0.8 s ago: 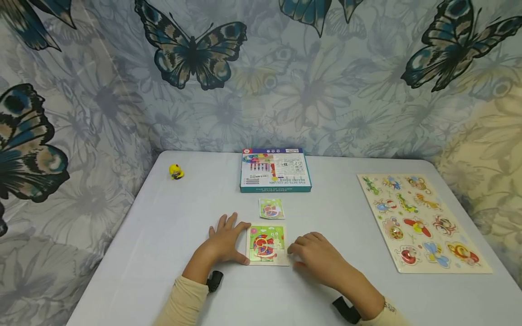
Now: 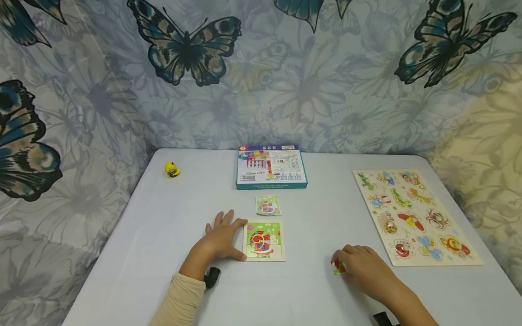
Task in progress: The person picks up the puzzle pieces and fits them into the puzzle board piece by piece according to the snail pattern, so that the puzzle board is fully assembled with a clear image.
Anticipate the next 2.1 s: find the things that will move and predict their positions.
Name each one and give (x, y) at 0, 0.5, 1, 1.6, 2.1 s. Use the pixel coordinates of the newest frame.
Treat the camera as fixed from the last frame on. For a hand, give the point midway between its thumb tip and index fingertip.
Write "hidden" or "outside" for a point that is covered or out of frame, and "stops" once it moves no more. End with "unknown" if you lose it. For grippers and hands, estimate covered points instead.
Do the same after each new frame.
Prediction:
small red and green puzzle piece: (338, 267) (337, 267) (295, 253) (274, 250) hidden
right hand: (347, 273) (345, 270) (306, 255) (286, 253) (285, 252)

